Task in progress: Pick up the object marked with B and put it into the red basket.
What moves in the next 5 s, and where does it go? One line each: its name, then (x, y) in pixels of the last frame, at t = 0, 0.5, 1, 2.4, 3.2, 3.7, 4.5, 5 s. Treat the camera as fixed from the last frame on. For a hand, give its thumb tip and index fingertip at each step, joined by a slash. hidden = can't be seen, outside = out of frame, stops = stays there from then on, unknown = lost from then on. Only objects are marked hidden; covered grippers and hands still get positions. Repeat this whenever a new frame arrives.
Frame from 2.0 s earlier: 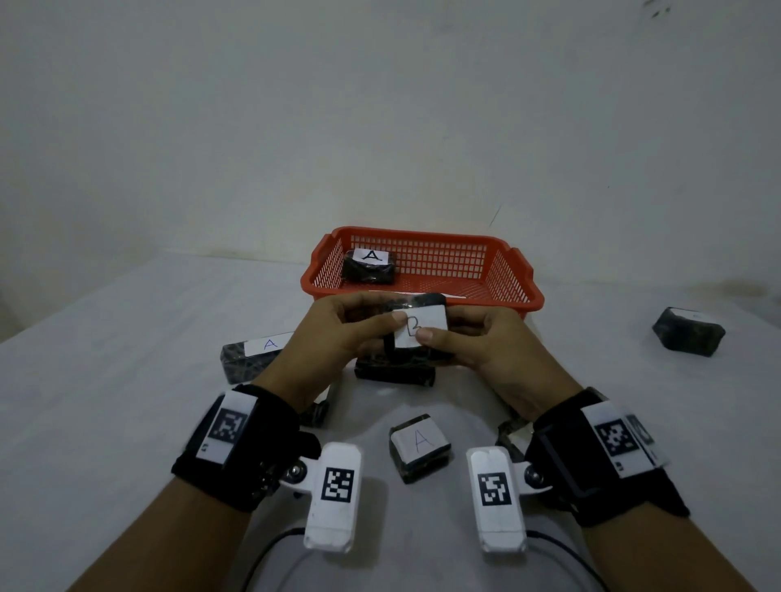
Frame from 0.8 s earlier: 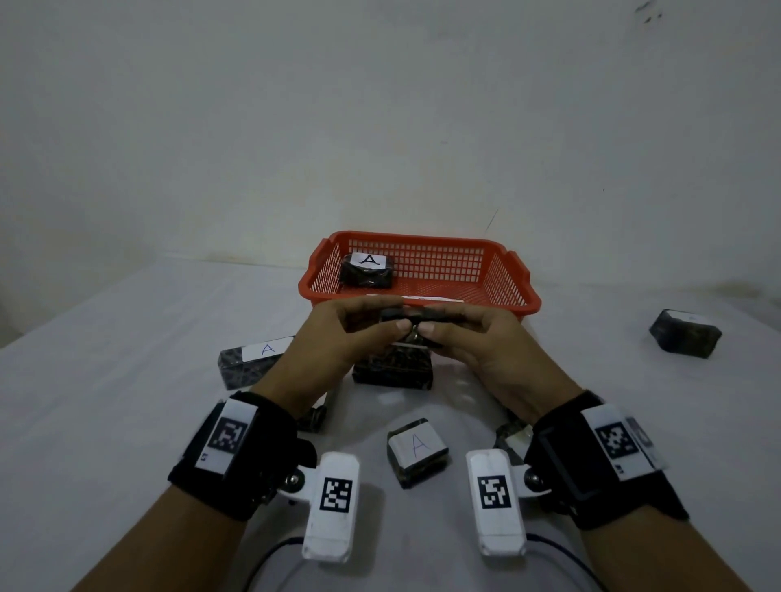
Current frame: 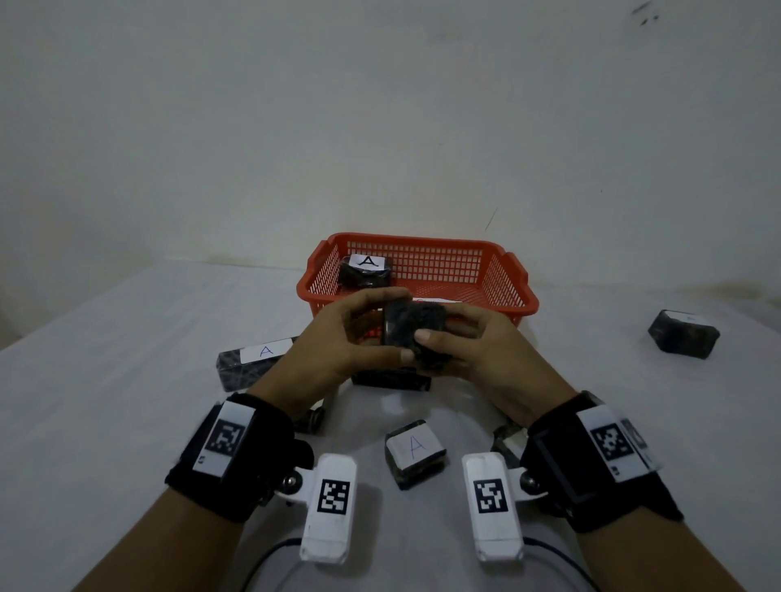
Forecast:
small dark wrapped block labeled B: (414, 332) (408, 327) (412, 320) (387, 273) (355, 290) stops
left hand: (409, 352)/(407, 292) (395, 343)/(404, 297) (399, 333)/(405, 295) (308, 243)/(316, 244) (327, 257)/(337, 269) unknown
right hand: (419, 334)/(418, 310) (427, 313)/(414, 319) (423, 328)/(423, 299) (391, 261)/(391, 270) (362, 281)/(372, 288) unknown

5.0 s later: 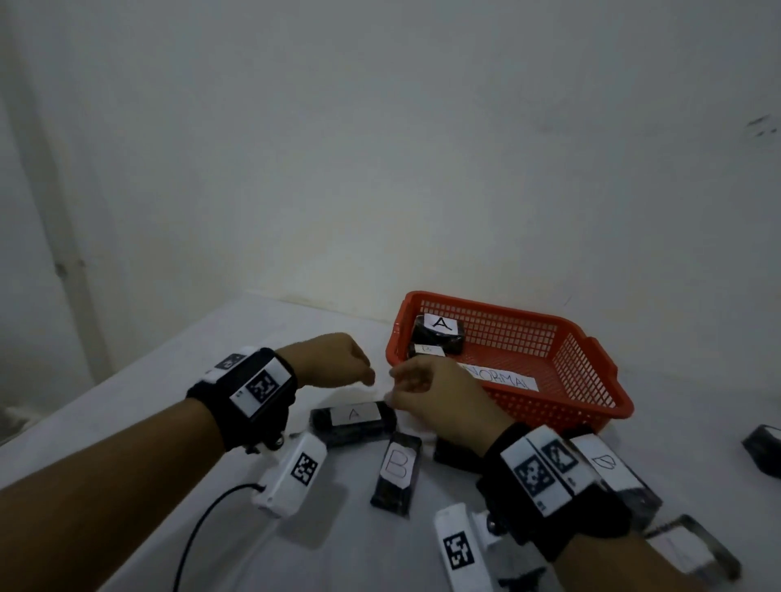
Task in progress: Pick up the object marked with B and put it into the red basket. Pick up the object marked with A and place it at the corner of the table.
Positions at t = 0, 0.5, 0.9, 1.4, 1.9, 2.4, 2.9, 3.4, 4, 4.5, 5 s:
long dark wrapped block labeled A: (354, 421) (349, 419) (408, 404) (554, 414) (616, 441) (612, 444) (633, 454) (638, 460) (630, 446) (632, 457) (637, 453)
left hand: (374, 377)/(367, 368) (338, 433)/(351, 416) (389, 409)/(408, 388) (531, 409)/(535, 382) (587, 429)/(592, 412) (574, 437)/(581, 410) (593, 458)/(605, 420) (602, 448)/(600, 412) (588, 454)/(596, 410) (591, 444)/(599, 420) (588, 455)/(606, 417)
right hand: (381, 393)/(389, 370) (369, 424)/(375, 395) (424, 401)/(427, 385) (569, 411)/(560, 398) (620, 433)/(611, 422) (631, 454)/(620, 430) (657, 446)/(620, 429) (666, 449)/(644, 427) (658, 446)/(623, 423) (657, 458)/(626, 431) (658, 470)/(628, 430)

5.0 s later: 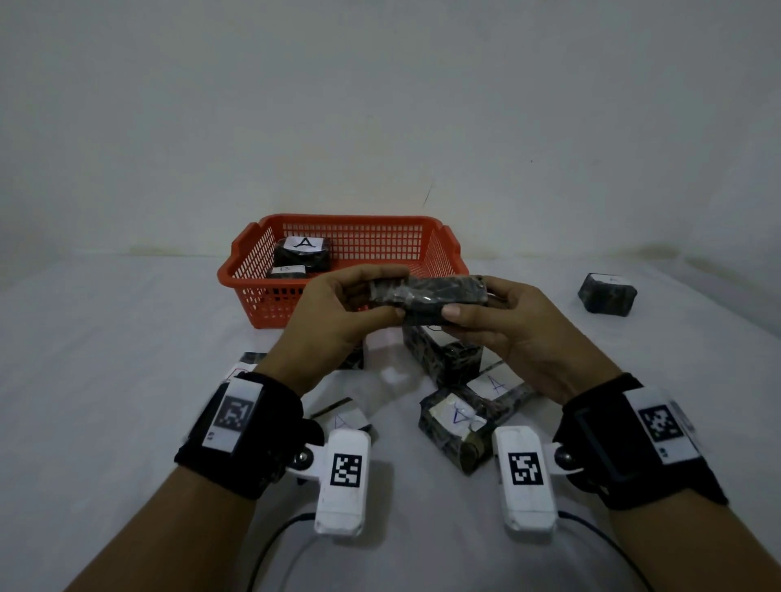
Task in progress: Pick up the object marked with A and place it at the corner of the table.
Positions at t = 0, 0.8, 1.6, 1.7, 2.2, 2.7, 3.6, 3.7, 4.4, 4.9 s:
left hand: (398, 315)/(406, 274) (391, 293)/(404, 278) (413, 323)/(419, 284) (417, 319)/(427, 281) (417, 306)/(438, 286) (427, 302)/(447, 294) (417, 310)/(432, 285) (423, 319)/(416, 271) (403, 285)/(401, 242) (435, 277)/(451, 282)
right hand: (453, 309)/(442, 287) (462, 295)/(448, 278) (457, 276)/(425, 282) (457, 288)/(424, 285) (439, 302)/(422, 289) (432, 314)/(417, 290) (437, 302)/(416, 283) (442, 283)/(415, 284) (454, 271)/(421, 278) (446, 291)/(422, 287)

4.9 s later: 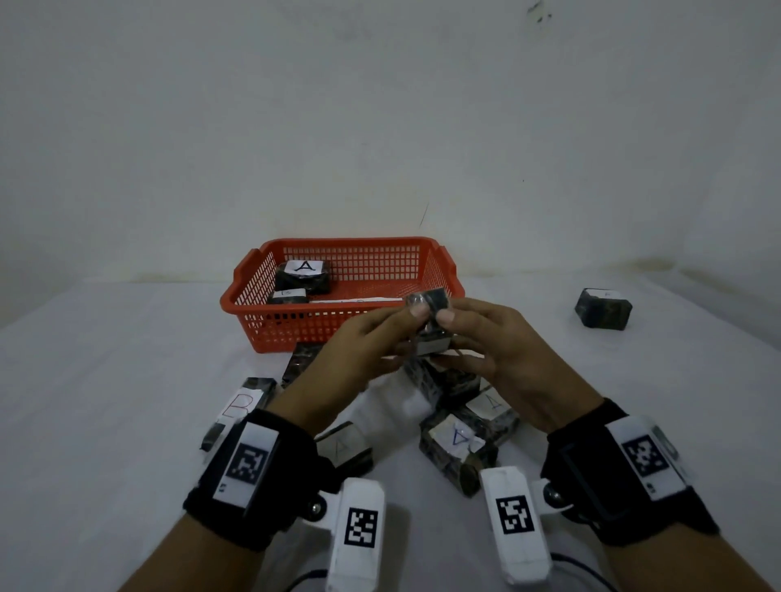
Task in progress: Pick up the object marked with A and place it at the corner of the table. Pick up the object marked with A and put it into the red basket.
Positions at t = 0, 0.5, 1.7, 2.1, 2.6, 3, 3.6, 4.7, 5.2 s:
long dark wrapped block labeled A: (427, 321) (427, 324) (713, 321) (726, 329) (723, 332) (718, 326) (713, 325) (693, 324) (693, 324)
wide flat dark wrapped block labeled A: (303, 361) (303, 361) (303, 361) (303, 361) (303, 361) (303, 361) (303, 361) (303, 361) (340, 365)
left hand: (428, 302)/(445, 305) (425, 311)/(443, 315) (678, 296)/(662, 311) unknown
right hand: (440, 314)/(418, 310) (439, 305)/(414, 315) (780, 323)/(750, 325) (778, 326)/(765, 332) (755, 333)/(767, 339) (741, 328)/(760, 334) (740, 324)/(754, 331) (416, 319)/(427, 277) (340, 384)/(344, 364)

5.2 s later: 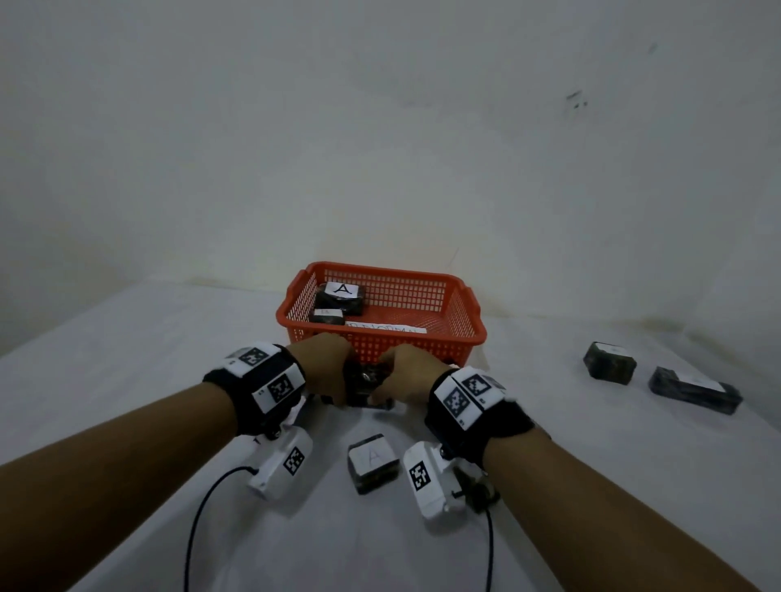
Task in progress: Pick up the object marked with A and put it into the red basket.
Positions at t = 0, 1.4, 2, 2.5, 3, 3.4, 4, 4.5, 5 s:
wide flat dark wrapped block labeled A: (364, 382) (386, 331) (378, 329) (388, 345) (391, 344) (387, 346) (392, 348) (386, 338) (384, 340)
left hand: (342, 405)/(347, 382) (368, 327)/(378, 334) (355, 325)/(365, 327) (364, 365)/(366, 313) (363, 341)/(367, 326) (366, 346)/(367, 332) (371, 351)/(371, 326) (380, 344)/(387, 335) (369, 351)/(369, 319)
right hand: (372, 401)/(375, 384) (394, 327)/(389, 328) (388, 332)/(386, 330) (393, 330)/(388, 329) (397, 339)/(398, 330) (387, 360)/(392, 336) (397, 344)/(398, 329) (392, 345)/(393, 331) (386, 352)/(397, 325)

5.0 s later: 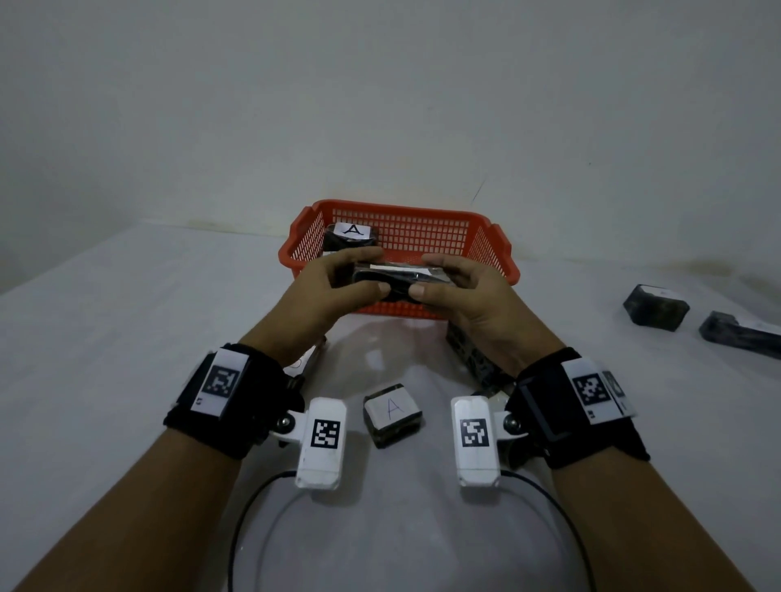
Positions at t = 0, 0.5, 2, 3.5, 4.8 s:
left hand: (386, 288)/(385, 253) (395, 317)/(391, 249) (384, 301)/(380, 274) (399, 325)/(384, 255) (402, 298)/(389, 252)
right hand: (407, 289)/(418, 261) (426, 280)/(416, 275) (426, 266)/(411, 264) (411, 276)/(400, 271) (403, 296)/(408, 263)

